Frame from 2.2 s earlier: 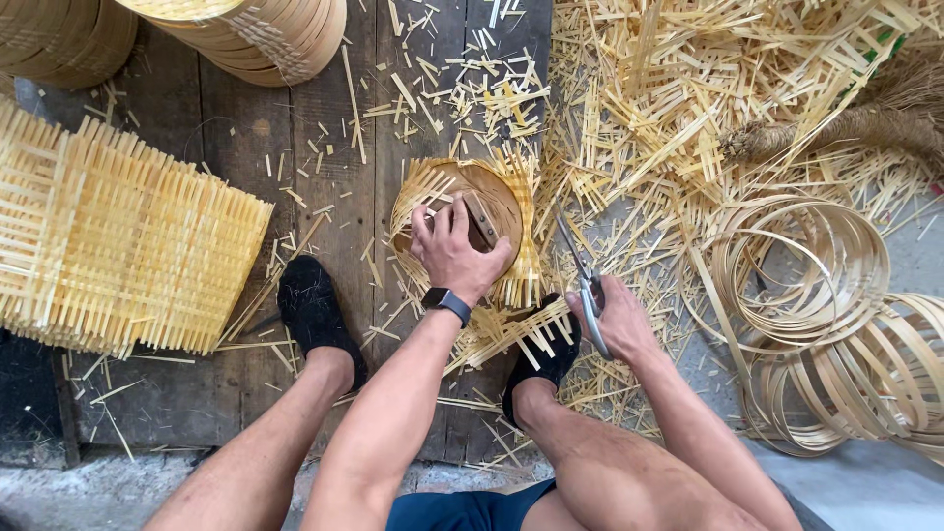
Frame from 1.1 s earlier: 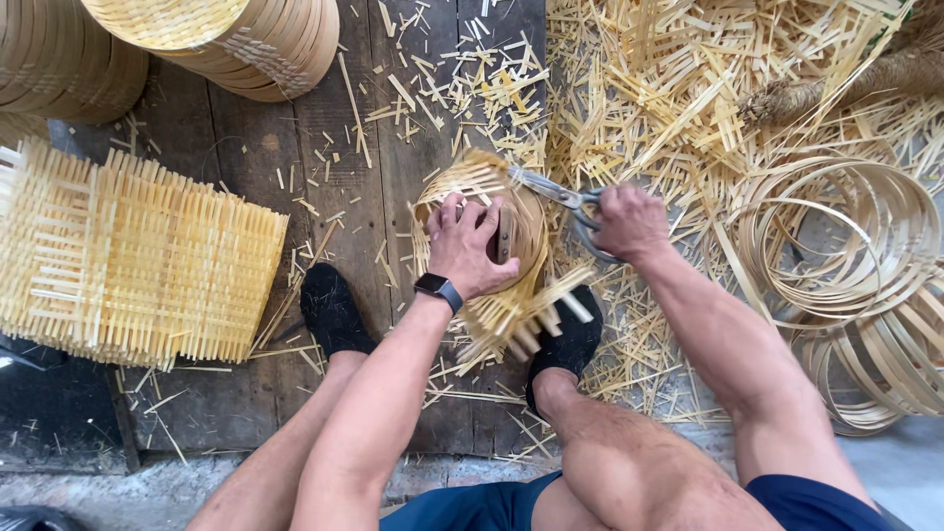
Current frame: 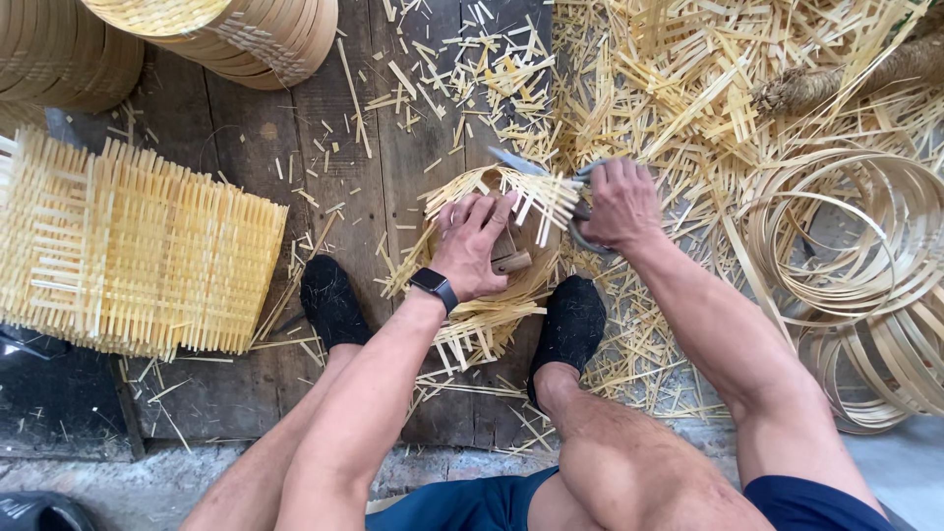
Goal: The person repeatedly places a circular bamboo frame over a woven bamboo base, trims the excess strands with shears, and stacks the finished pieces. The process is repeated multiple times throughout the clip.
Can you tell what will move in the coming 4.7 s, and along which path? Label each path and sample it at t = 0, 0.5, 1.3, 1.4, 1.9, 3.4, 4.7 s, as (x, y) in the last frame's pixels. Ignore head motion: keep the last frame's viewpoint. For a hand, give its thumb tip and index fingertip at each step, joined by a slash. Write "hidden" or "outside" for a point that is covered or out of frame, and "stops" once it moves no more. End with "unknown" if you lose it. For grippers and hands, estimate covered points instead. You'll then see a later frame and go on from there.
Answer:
large metal shears: (566, 192) (565, 195) (548, 197) (558, 201) (561, 202) (553, 189) (640, 148)
round wooden mold with handle: (494, 239) (485, 239) (482, 242) (474, 242) (479, 242) (491, 244) (488, 257)
left hand: (504, 279)/(512, 195) (498, 260)/(444, 201) (475, 276)/(480, 196) (483, 273)/(469, 193) (512, 263)/(489, 203) (509, 293)/(533, 226) (457, 180)/(450, 179)
right hand: (591, 203)/(612, 188) (588, 222)/(609, 189) (580, 213)/(596, 182) (590, 209)/(607, 199) (595, 209)/(608, 198) (596, 207)/(603, 185) (543, 257)/(550, 259)

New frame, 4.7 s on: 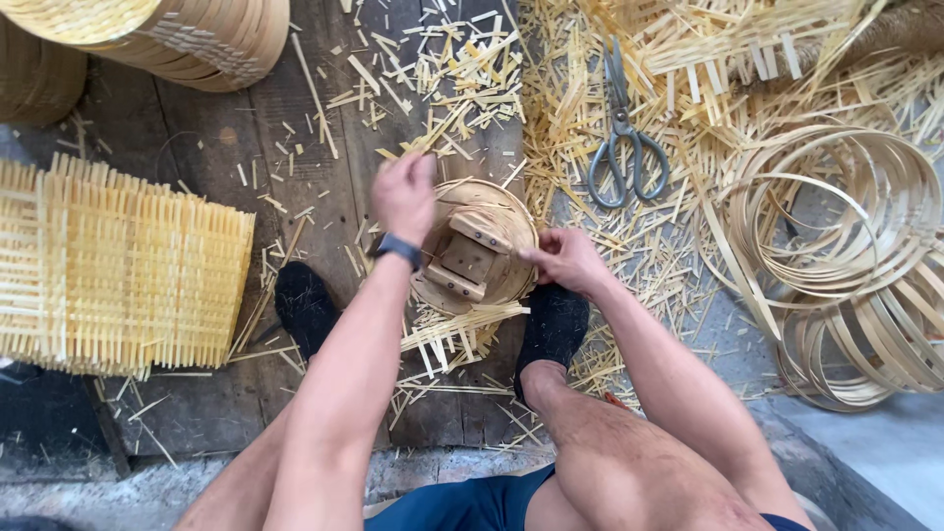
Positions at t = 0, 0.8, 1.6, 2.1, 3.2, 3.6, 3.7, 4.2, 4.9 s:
round wooden mold with handle: (469, 251) (470, 224) (494, 207) (568, 210) (614, 207) (614, 208) (615, 212) (476, 216) (380, 198)
round woven bamboo tray: (469, 246) (467, 225) (475, 195) (440, 200) outside outside outside outside outside
bunch of woven bamboo offcuts: (457, 330) (457, 330) (457, 330) (457, 330) (457, 330) (457, 330) (457, 330) (457, 330) (466, 78)
left hand: (432, 172)/(426, 171) (441, 272)/(448, 265) (445, 225)/(442, 190) (359, 168)/(377, 210) (164, 34)/(174, 4) (137, 23)/outside (144, 26)/(144, 0) (409, 219)/(420, 212) (308, 229)/(300, 210)
right hand: (525, 248)/(534, 250) (524, 258)/(519, 263) (480, 247)/(536, 180) (589, 227)/(591, 175) (591, 218)/(653, 169) (590, 223)/(652, 171) (591, 223)/(655, 171) (544, 212)/(517, 201) (504, 149)/(493, 109)

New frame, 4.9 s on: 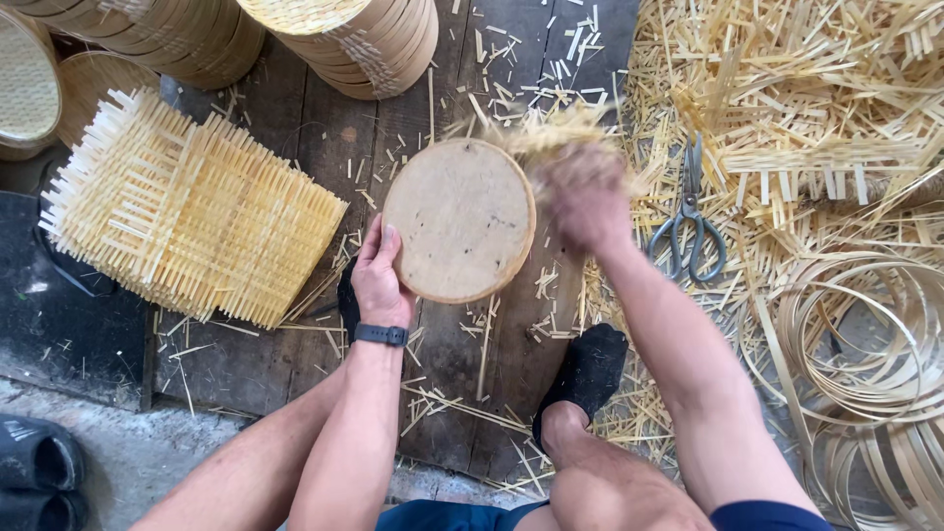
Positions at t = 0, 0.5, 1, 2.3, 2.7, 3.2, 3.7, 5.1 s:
round wooden mold with handle: (459, 221) (518, 257) (531, 259) hidden hidden hidden hidden hidden
woven bamboo mat: (239, 221) (239, 221) (202, 234) (526, 250) (601, 249) stops
thin bamboo hoop: hidden hidden hidden hidden (894, 411) (814, 331) (743, 272) (571, 217)
left hand: (391, 234)/(385, 216) (443, 252)/(426, 233) (296, 287)/(258, 244) (452, 262)/(437, 233) (463, 238)/(421, 205) (709, 203)/(715, 237) (593, 156)/(593, 212) (500, 200)/(487, 183)
right hand: (576, 203)/(574, 167) (597, 300)/(593, 283) (568, 339)/(573, 329) (663, 298)/(696, 283) outside/(921, 413) outside outside/(909, 243) (672, 223)/(674, 204)

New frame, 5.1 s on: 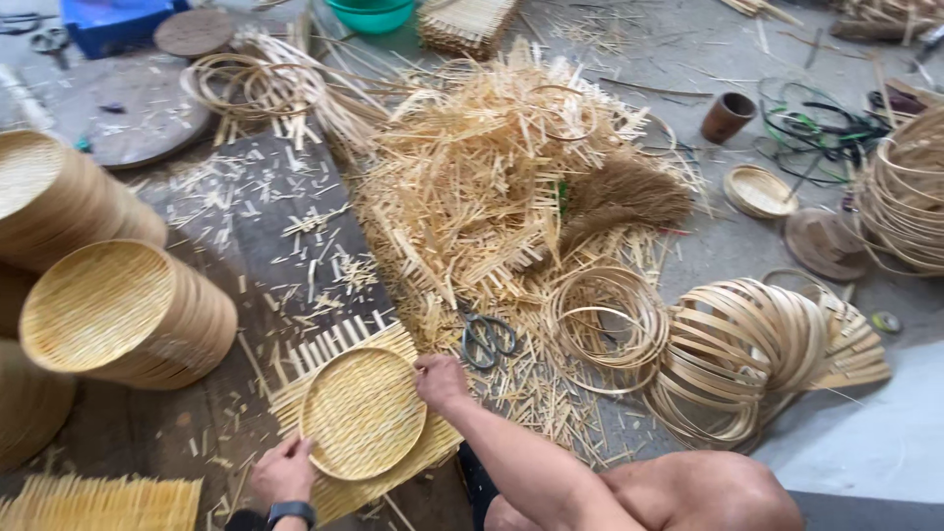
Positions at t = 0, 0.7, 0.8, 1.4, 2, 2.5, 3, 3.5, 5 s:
large metal shears: (479, 327) (479, 327) (479, 327) (479, 327) (479, 327) (479, 327) (479, 327) (479, 327) (489, 389)
woven bamboo mat: (366, 416) (366, 416) (366, 416) (366, 416) (366, 416) (357, 386) (350, 403) (359, 409) (356, 415)
thin bamboo hoop: (363, 413) (365, 398) (365, 392) (375, 407) (369, 421) (374, 398) (369, 414) (373, 422) (361, 433)
left hand: (308, 436)/(293, 431) (318, 406)/(303, 405) (317, 412)/(303, 410) (325, 443)/(313, 439) (322, 454)/(311, 456) (341, 359)/(343, 360) (337, 364)/(341, 373) (338, 368)/(341, 382) (391, 427)/(320, 412)
right hand: (420, 375)/(416, 364) (420, 365)/(420, 358) (417, 357)/(420, 353) (424, 382)/(426, 371) (410, 389)/(420, 383) (368, 458)/(341, 426) (351, 358)/(352, 359) (381, 355)/(399, 378) (499, 425)/(516, 422)

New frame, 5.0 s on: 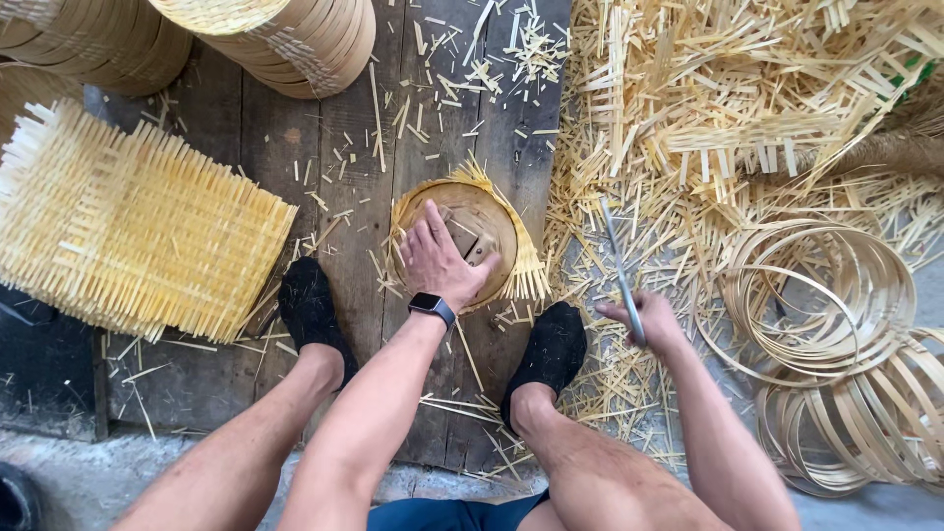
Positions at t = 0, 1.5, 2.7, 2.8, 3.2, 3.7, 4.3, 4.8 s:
large metal shears: (622, 280) (547, 229) (555, 223) (555, 223) (541, 218) (545, 225) (553, 224) (539, 218)
round wooden mold with handle: (460, 243) (476, 256) (482, 261) (477, 261) (470, 262) (462, 259) stops
woven bamboo mat: (466, 243) (478, 265) (479, 264) (474, 262) (464, 262) (458, 256) (462, 256) (465, 247)
thin bamboo hoop: (460, 245) (475, 256) (480, 263) (476, 262) (468, 262) (463, 259) (465, 261) (465, 253)
left hand: (493, 255)/(427, 197) (492, 291)/(488, 219) (489, 289)/(476, 212) (482, 292)/(481, 215) (467, 297)/(491, 226) (483, 294)/(445, 215) (456, 307)/(479, 225) (480, 281)/(460, 211)
right hand: (602, 310)/(620, 315) (572, 242)/(592, 231) (580, 234)/(601, 220) (588, 230)/(604, 222) (568, 229)/(588, 214) (578, 234)/(590, 223) (575, 236)/(595, 221) (568, 231)/(586, 213)

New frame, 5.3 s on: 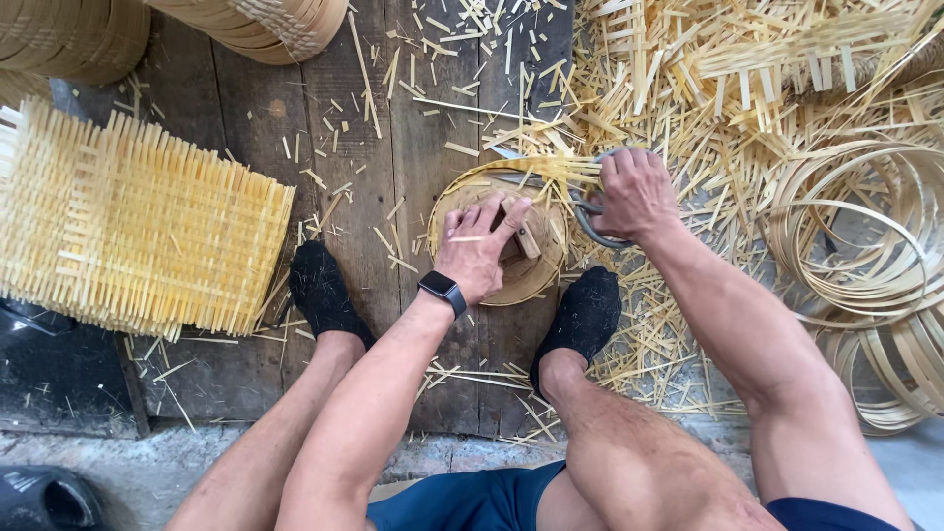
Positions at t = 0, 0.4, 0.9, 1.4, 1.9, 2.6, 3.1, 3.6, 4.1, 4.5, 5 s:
large metal shears: (568, 183) (566, 185) (567, 185) (672, 158) (668, 166) (669, 158) stops
round wooden mold with handle: (500, 239) (495, 244) (499, 242) (489, 254) (489, 254) (509, 256) (507, 252) (504, 262) (503, 226) (538, 249) (575, 277)
woven bamboo mat: (500, 235) (495, 241) (497, 242) (489, 253) (489, 253) (509, 253) (506, 250) (503, 262) (503, 225) (515, 230) (556, 243)
thin bamboo hoop: (500, 237) (495, 243) (497, 242) (489, 253) (489, 253) (509, 253) (506, 250) (503, 262) (503, 225) (519, 230) (561, 244)
left hand: (489, 263)/(528, 202) (480, 274)/(533, 223) (525, 282)/(534, 217) (523, 255)/(527, 201) (518, 132)/(518, 119) (525, 191)/(513, 182) (472, 173)/(465, 174) (448, 225)/(436, 220) (468, 272)/(476, 275) (476, 266)/(465, 241) (513, 227)/(511, 196)
right hand: (601, 194)/(620, 174) (607, 193)/(613, 171) (595, 200)/(615, 173) (648, 193)/(672, 206) (672, 188)/(692, 193) (560, 240)/(566, 239) (558, 250)/(566, 244) (562, 257)/(564, 250) (555, 261)/(550, 265) (554, 247)/(549, 233) (577, 237)/(542, 215)

